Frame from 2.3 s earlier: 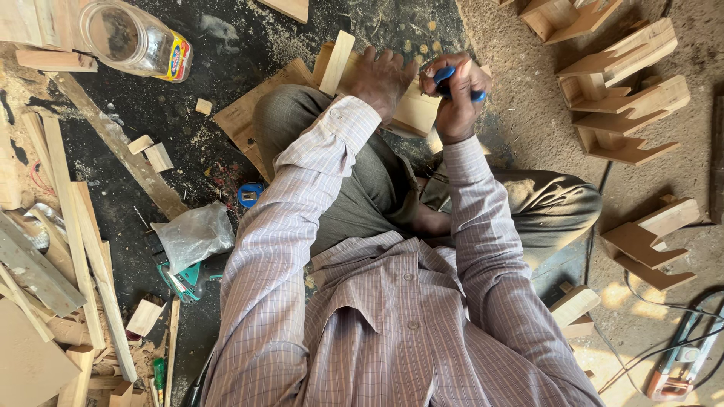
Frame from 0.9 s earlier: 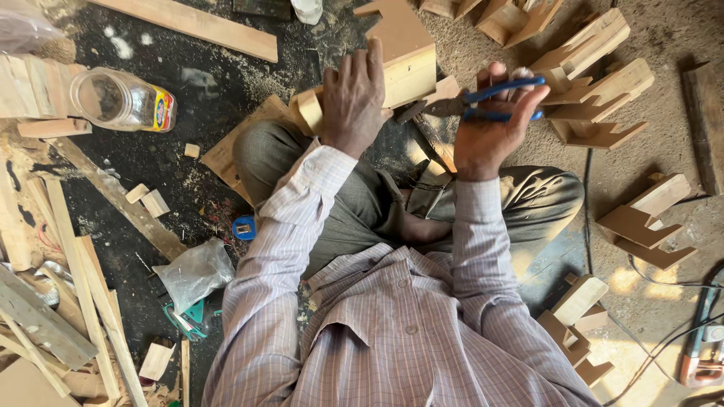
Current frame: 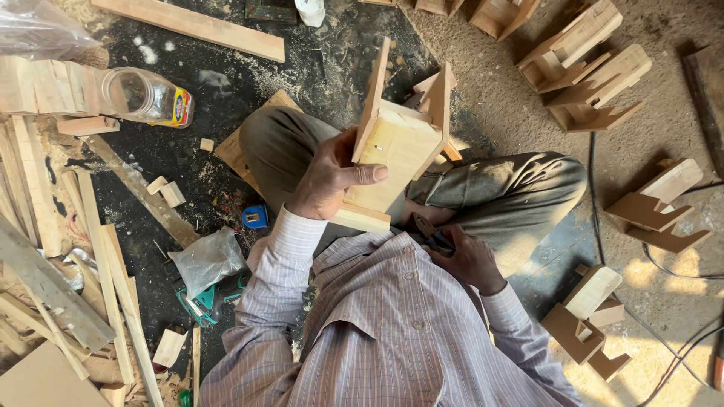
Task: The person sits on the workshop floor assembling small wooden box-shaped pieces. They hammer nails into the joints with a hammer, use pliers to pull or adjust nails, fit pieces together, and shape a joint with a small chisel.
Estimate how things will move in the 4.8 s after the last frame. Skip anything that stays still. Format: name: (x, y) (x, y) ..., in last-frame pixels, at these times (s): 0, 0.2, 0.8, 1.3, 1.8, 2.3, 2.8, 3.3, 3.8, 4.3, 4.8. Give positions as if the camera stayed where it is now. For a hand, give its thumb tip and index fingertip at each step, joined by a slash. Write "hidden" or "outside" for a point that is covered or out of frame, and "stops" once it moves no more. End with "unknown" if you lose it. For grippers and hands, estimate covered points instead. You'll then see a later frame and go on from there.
wooden box-shaped holder with notched side panels: (398, 141) (392, 146) (384, 118) (387, 119) (391, 128) (387, 130) (387, 130) (387, 135) stops
blue-handled pliers: (436, 236) (446, 234) (429, 220) (428, 220) (430, 234) (421, 235) (420, 236) (418, 239) (414, 237) (412, 238) (419, 241)
left hand: (382, 176)/(385, 131) (377, 194)/(378, 140) (389, 180)/(364, 137) (390, 182)/(360, 145) (386, 186)/(361, 142) (388, 189)/(358, 145) (387, 189)/(357, 139) (384, 194)/(352, 138) (385, 194)/(353, 146) (386, 197)/(353, 141) (383, 193)/(349, 136)
right hand: (430, 252)/(450, 232) (438, 247)/(456, 227) (436, 236)/(417, 225) (436, 232)/(419, 230) (441, 243)/(420, 241) (419, 242)/(400, 240) (419, 244)/(398, 249) (414, 242)/(408, 260) (411, 243)/(398, 254) (412, 249)/(394, 257) (421, 246)/(405, 262)

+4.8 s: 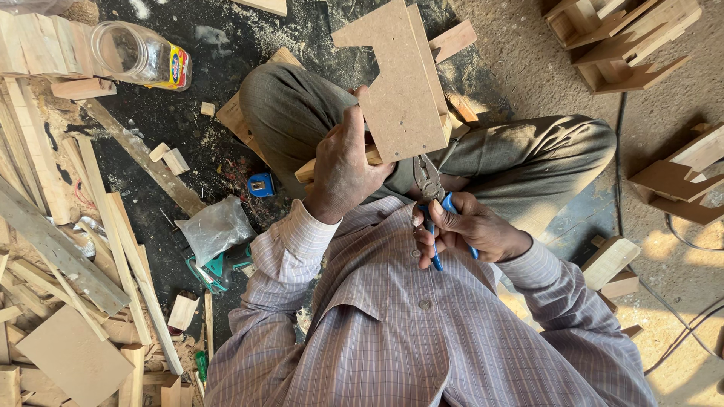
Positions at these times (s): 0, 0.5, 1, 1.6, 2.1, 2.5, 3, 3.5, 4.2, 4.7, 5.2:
wooden box-shaped holder with notched side panels: (399, 89) (379, 92) (385, 94) (387, 98) (390, 106) (376, 99) (378, 98) (375, 97) (345, 93) (330, 116) (366, 162)
blue-handled pliers: (436, 202) (438, 192) (422, 203) (423, 206) (419, 208) (416, 209) (417, 207) (417, 208) (418, 199) (474, 173) (562, 228)
left hand: (398, 152)/(362, 89) (388, 158)/(355, 114) (386, 159)/(355, 122) (387, 163)/(355, 123) (391, 171)/(358, 100) (379, 161)/(345, 126) (381, 160)/(346, 126) (378, 161)/(344, 123) (361, 155)/(321, 120) (350, 172)/(316, 135) (367, 194)/(351, 156)
right hand: (438, 207)/(420, 224) (431, 204)/(427, 223) (422, 211)/(404, 224) (423, 212)/(412, 230) (414, 218)/(410, 230) (414, 217)/(406, 228) (418, 212)/(399, 226) (421, 214)/(399, 227) (400, 233)/(408, 227) (464, 182)/(449, 171) (546, 224)/(566, 225)

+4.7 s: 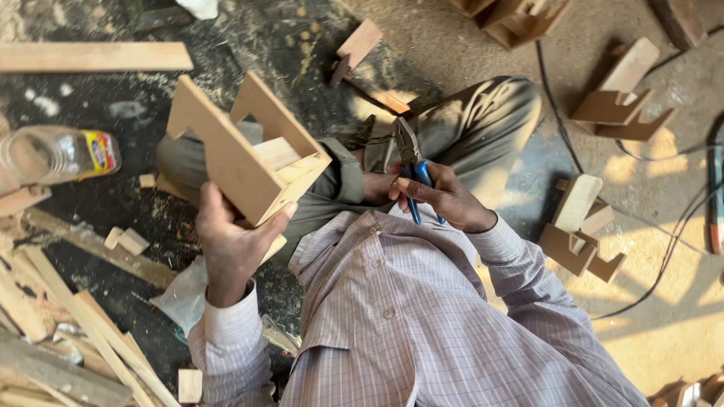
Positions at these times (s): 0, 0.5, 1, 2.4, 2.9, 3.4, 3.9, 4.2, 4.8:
wooden box-shaped holder with notched side panels: (251, 161) (305, 190) (324, 209) (364, 198) (350, 195) (334, 204) (334, 213) (343, 215) (328, 229)
blue-handled pliers: (413, 167) (524, 184) (495, 195) hidden hidden hidden hidden hidden hidden
small green-handled chisel: outside outside outside outside outside outside (271, 363) (303, 310) (393, 161)
left hand: (290, 207)/(245, 182) (314, 222)/(290, 189) (332, 222)/(310, 203) (390, 211)/(346, 202) (267, 221)/(230, 218) (196, 356)/(172, 377) outside outside (399, 254)/(395, 246)
right hand: (406, 179)/(391, 172) (508, 186)/(527, 181) (484, 193)/(510, 187) (388, 194)/(364, 146) (367, 179)/(347, 143) (359, 179)/(336, 147) (356, 189)/(337, 154) (362, 195)/(355, 154) (399, 213)/(362, 195)

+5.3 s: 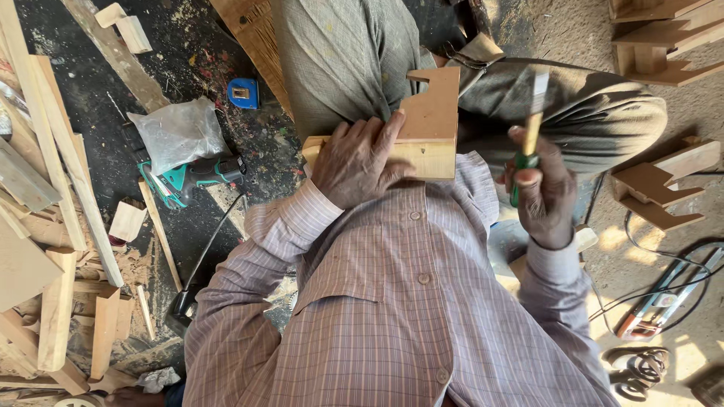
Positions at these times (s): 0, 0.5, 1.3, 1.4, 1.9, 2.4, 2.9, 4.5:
wooden box-shaped holder with notched side panels: (407, 138) (411, 135) (417, 127) (418, 127) (417, 119) (418, 112) (419, 111) outside
small green-handled chisel: (531, 136) (488, 174) (493, 159) (493, 156) (493, 141) (491, 138) (486, 138) outside
left hand: (411, 176)/(399, 110) (415, 157)/(409, 102) (423, 153)/(421, 97) (424, 151)/(420, 98) (421, 141)/(420, 90) (420, 133)/(421, 86) (418, 130)/(421, 87) outside
right hand: (529, 174)/(521, 134) (509, 204)/(508, 177) (534, 173)/(509, 164) (533, 170)/(511, 161) (532, 161)/(516, 142) (528, 159)/(511, 139) (516, 168)/(500, 142) outside

